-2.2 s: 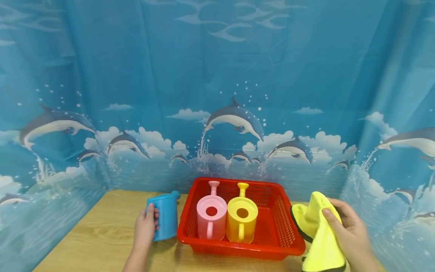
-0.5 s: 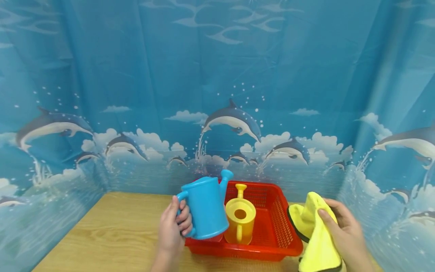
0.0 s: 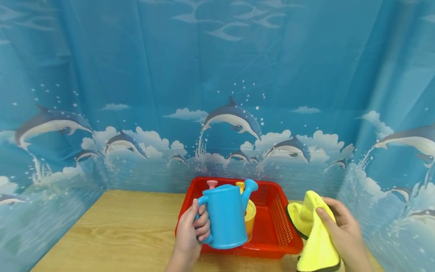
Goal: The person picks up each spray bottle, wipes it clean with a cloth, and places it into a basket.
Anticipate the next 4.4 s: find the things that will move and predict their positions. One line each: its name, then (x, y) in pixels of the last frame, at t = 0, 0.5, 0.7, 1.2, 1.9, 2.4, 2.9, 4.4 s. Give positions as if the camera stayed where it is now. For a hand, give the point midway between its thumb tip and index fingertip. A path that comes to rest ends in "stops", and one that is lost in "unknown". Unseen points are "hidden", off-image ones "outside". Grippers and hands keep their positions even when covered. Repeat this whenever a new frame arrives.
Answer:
blue watering can: (226, 216) (234, 222) (234, 223) (232, 225) (225, 228) (227, 216) (225, 214) (222, 221)
yellow cloth: (313, 231) (307, 233) (301, 233) (259, 239) (257, 222) (260, 225) (260, 233) (249, 227)
left hand: (198, 206) (206, 210) (207, 210) (210, 213) (212, 215) (211, 213) (204, 211) (204, 212)
right hand: (318, 203) (309, 205) (301, 205) (244, 213) (224, 215) (224, 232) (222, 252) (227, 215)

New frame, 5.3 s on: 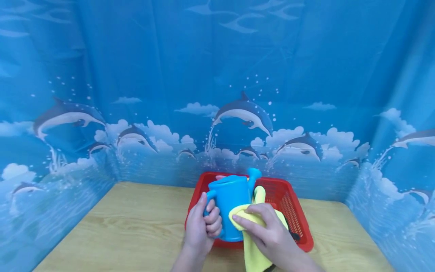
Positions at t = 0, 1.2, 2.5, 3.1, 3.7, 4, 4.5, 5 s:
blue watering can: (230, 206) (228, 204) (236, 211) (231, 206) (239, 212) (237, 211) (231, 207) (228, 203)
yellow cloth: (258, 232) (258, 230) (262, 219) (262, 234) (262, 214) (260, 213) (260, 231) (263, 238)
left hand: (206, 202) (200, 201) (206, 204) (198, 204) (210, 207) (207, 208) (198, 208) (192, 207)
right hand: (237, 226) (239, 227) (248, 197) (250, 220) (253, 180) (253, 180) (254, 198) (255, 208)

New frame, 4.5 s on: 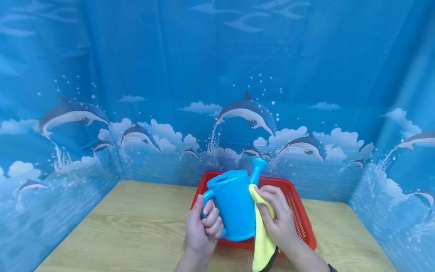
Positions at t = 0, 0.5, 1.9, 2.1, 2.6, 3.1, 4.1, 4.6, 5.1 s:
blue watering can: (235, 206) (231, 202) (232, 202) (229, 200) (234, 202) (239, 206) (230, 201) (229, 198) (225, 197)
yellow cloth: (263, 230) (266, 237) (270, 230) (270, 234) (267, 227) (271, 204) (271, 235) (283, 234) (289, 233)
left hand: (201, 206) (195, 206) (192, 210) (189, 210) (197, 212) (201, 213) (192, 210) (197, 210) (203, 209)
right hand: (257, 197) (258, 207) (256, 192) (258, 201) (257, 190) (264, 171) (258, 201) (279, 205) (286, 203)

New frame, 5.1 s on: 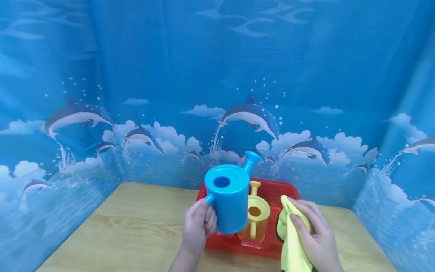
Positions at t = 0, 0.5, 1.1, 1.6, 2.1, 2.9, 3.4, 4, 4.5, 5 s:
blue watering can: (228, 199) (227, 196) (223, 196) (222, 197) (226, 203) (233, 214) (238, 221) (232, 219) (232, 220) (220, 217)
yellow cloth: (293, 237) (296, 237) (297, 237) (299, 236) (306, 235) (310, 235) (305, 235) (267, 239) (301, 231) (274, 214)
left hand: (206, 211) (214, 214) (226, 222) (229, 226) (231, 233) (235, 241) (237, 246) stops
right hand: (290, 206) (293, 205) (294, 204) (297, 204) (305, 202) (309, 201) (303, 201) (251, 226) (246, 255) (226, 232)

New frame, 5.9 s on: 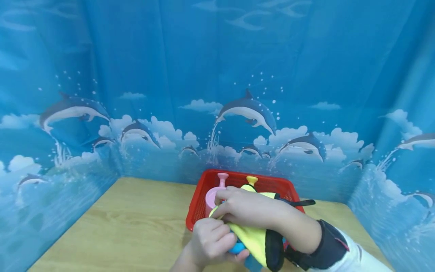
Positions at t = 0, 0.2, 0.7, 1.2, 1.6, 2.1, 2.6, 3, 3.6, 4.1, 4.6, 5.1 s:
blue watering can: (239, 248) (233, 235) (227, 223) (227, 233) (231, 239) (225, 231) (225, 229) (228, 234) (232, 237) (226, 232) stops
yellow cloth: (254, 234) (263, 237) (282, 245) (255, 236) (239, 226) (259, 233) (283, 244) (261, 235) (243, 221) (262, 237) (278, 246) (260, 231)
left hand: (236, 249) (234, 245) (232, 244) (232, 250) (232, 254) (224, 245) (225, 245) (228, 254) (223, 254) (219, 252) (224, 255) (224, 261)
right hand: (214, 225) (221, 227) (241, 230) (214, 220) (204, 211) (220, 215) (240, 224) (219, 216) (208, 206) (222, 216) (239, 221) (222, 206)

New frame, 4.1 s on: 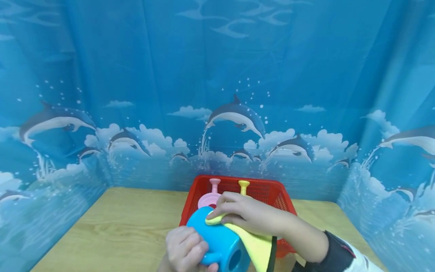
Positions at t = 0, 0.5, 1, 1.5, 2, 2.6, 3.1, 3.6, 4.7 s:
yellow cloth: (254, 241) (270, 249) (252, 235) (243, 225) (261, 244) (271, 253) (252, 231) (255, 234) (252, 232)
left hand: (211, 259) (217, 263) (217, 268) (211, 264) (205, 259) (209, 262) (215, 271) (206, 259) unknown
right hand: (214, 222) (231, 226) (214, 212) (210, 205) (222, 215) (236, 224) (216, 208) (221, 212) (221, 212)

